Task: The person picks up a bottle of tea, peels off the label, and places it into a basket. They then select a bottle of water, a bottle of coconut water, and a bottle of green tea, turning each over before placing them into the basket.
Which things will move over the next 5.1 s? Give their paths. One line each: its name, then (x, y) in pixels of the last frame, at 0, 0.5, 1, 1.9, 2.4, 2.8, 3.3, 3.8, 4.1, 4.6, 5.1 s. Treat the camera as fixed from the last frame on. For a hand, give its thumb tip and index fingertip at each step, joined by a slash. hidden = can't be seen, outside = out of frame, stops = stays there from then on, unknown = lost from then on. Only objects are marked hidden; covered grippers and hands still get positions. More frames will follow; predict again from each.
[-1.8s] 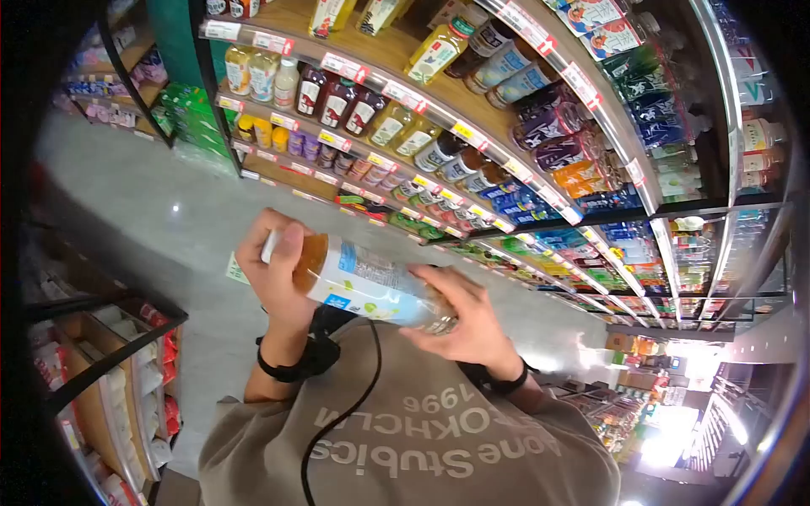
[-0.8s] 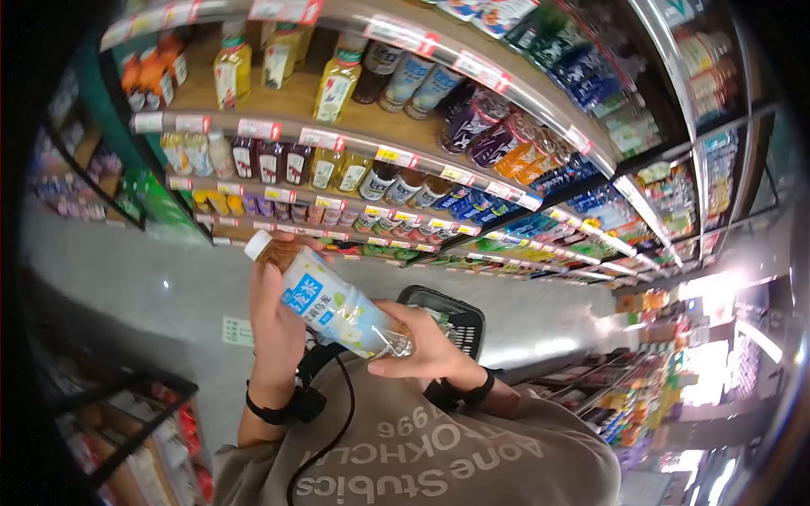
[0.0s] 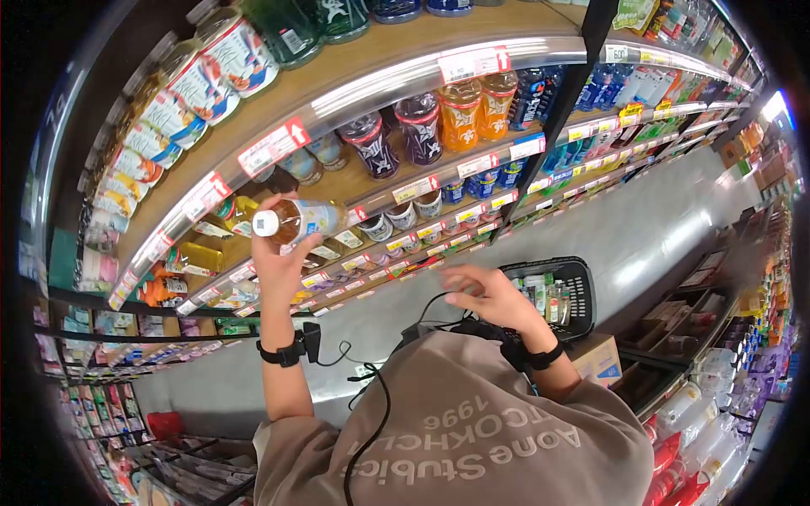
jasmine oolong tea bottle with light blue label: (304, 220) (315, 177) (326, 164) stops
dark oolong tea bottle with white cap: hidden hidden hidden hidden (536, 317) (524, 329) (523, 332) (582, 305) (510, 301) (339, 395) (285, 414)
left hand: (319, 237)/(283, 197) (328, 191)/(304, 159) (322, 174)/(303, 153) (448, 244)/(446, 247) (487, 270)/(483, 269) (460, 287)/(452, 289) (501, 275)/(494, 274) (438, 303)/(434, 295) (365, 359)/(358, 337) (349, 410)/(324, 386) (298, 439)/(303, 400)
right hand: (450, 297)/(443, 271) (481, 278)/(479, 263) (542, 257)/(537, 251) (552, 331)/(547, 333) (537, 316)/(536, 319) (526, 333)/(526, 335) (524, 332)/(526, 336) (574, 303)/(573, 309) (516, 307)/(515, 319) (378, 437)/(363, 417) (382, 433)/(362, 412)

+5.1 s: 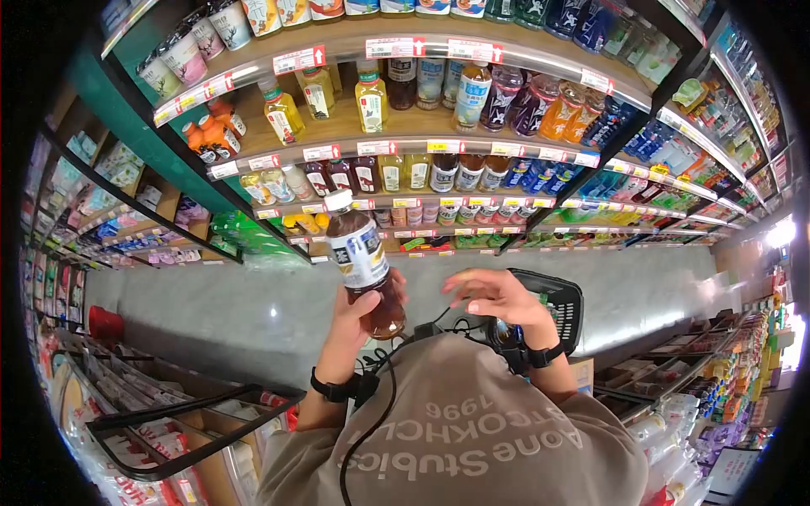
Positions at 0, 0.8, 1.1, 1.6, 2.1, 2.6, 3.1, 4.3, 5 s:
dark oolong tea bottle with white cap: (363, 263) (466, 242) (498, 232) (467, 283) (451, 343) (478, 311) (479, 306) (504, 275) (541, 249)
left hand: (374, 291)/(383, 260) (468, 265)/(470, 246) (502, 252)/(500, 238) (482, 301)/(452, 270) (469, 346)/(425, 331) (496, 323)/(451, 300) (490, 327)/(453, 301) (513, 301)/(489, 271) (548, 271)/(530, 249)
right hand: (467, 309)/(450, 284) (505, 305)/(491, 245) (534, 292)/(521, 240) (500, 257)/(502, 245) (474, 306)/(475, 302) (504, 272)/(505, 268) (515, 275)/(515, 270) (534, 262)/(538, 257) (563, 251)/(569, 244)

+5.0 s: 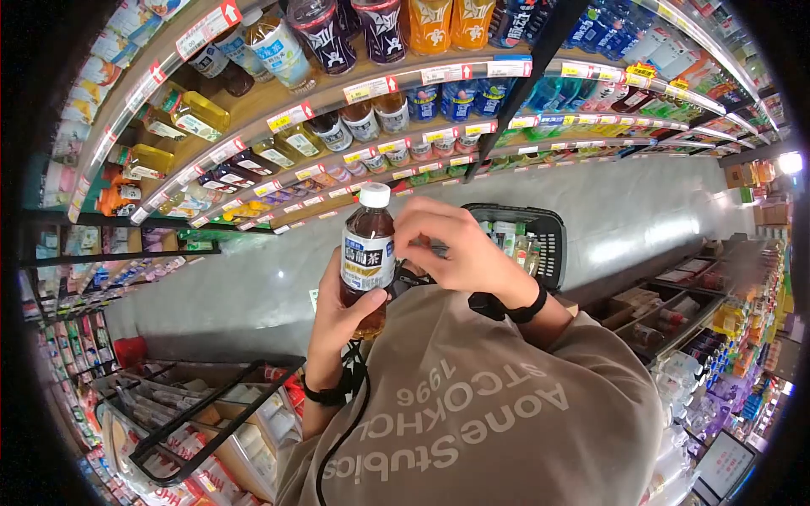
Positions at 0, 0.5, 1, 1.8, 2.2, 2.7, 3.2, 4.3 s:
dark oolong tea bottle with white cap: (367, 259) (375, 250) (365, 238) (344, 228) (319, 202) (245, 178) (202, 122) (219, 91)
left hand: (383, 290)/(369, 250) (390, 282)/(374, 239) (380, 273)/(363, 233) (361, 263)/(347, 217) (326, 239)/(320, 185) (259, 215)/(236, 164) (224, 128)/(202, 99) (250, 128)/(244, 104)
right hand: (407, 255)/(407, 248) (414, 249)/(419, 237) (396, 237)/(397, 209) (378, 230)/(384, 213) (347, 208)/(354, 185) (253, 242)/(258, 231) (298, 247)/(305, 243) (369, 258)/(380, 256)

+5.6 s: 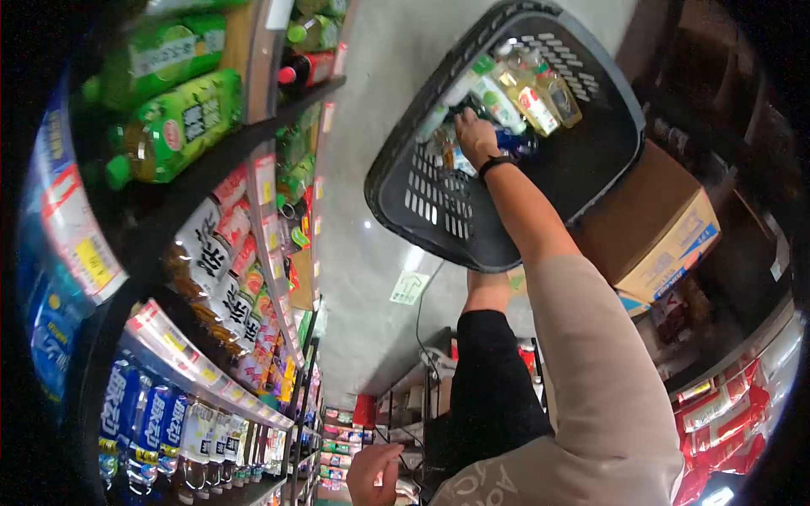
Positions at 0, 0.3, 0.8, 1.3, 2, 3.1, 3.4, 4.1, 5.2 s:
blue sports drink bottle with red stripe: (509, 140) (501, 155) (504, 201) (394, 357) outside outside outside outside hidden
left hand: (396, 456)/(398, 446) (403, 485)/(403, 476) outside outside outside outside outside outside outside
right hand: (461, 129)/(460, 120) (474, 175)/(467, 159) (496, 215)/(514, 177) (401, 366)/(401, 353) outside outside outside outside unknown

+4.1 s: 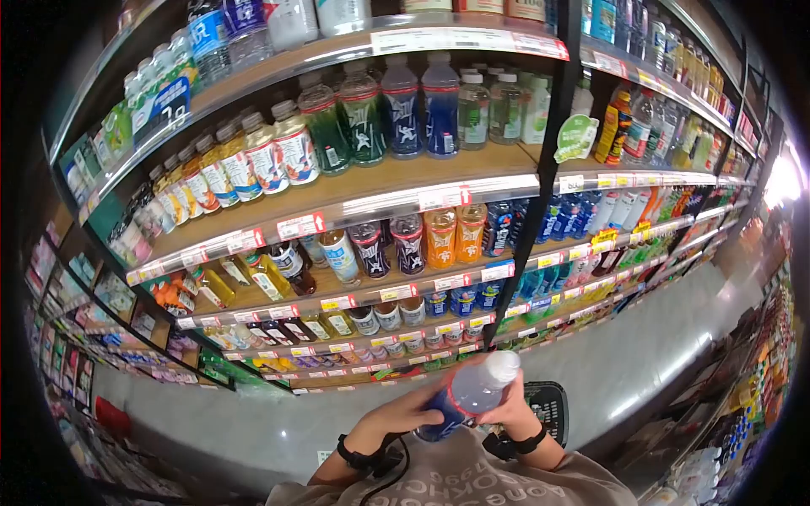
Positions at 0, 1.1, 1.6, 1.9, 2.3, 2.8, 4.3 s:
blue sports drink bottle with red stripe: (466, 396) (463, 341) (512, 303) (523, 171) (463, 118) (443, 115) hidden
left hand: (445, 425)/(456, 376) (434, 401)/(430, 338) (434, 363)/(419, 300) (405, 412)/(413, 380) (366, 420)/(370, 397) (356, 428)/(360, 410) (418, 417)/(410, 422)
right hand: (474, 427)/(468, 364) (484, 368)/(472, 290) (456, 327)/(481, 274) (472, 189)/(497, 160) (442, 141)/(465, 123) (427, 141)/(457, 127) (510, 429)/(512, 435)

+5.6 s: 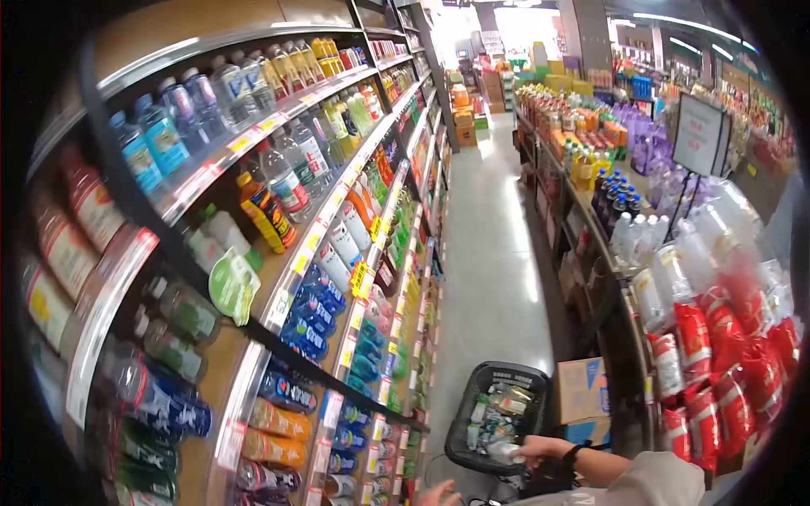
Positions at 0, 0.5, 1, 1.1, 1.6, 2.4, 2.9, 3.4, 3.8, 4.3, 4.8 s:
white and green coconut water bottle: (506, 452) outside outside outside outside (435, 457) (431, 458) (411, 489) (424, 457) (436, 393) (444, 377)
left hand: (459, 496)/(452, 482) outside outside outside outside (408, 441)/(423, 436) (403, 447)/(422, 437) (382, 488)/(403, 470) (397, 451)/(418, 433) (409, 386)/(425, 378) (421, 363)/(432, 361)
right hand: (509, 453)/(524, 465) outside outside outside outside (477, 486)/(469, 477) (480, 479)/(469, 472) outside/(451, 494) (472, 480)/(460, 468) (481, 410)/(468, 407) (494, 398)/(477, 397)

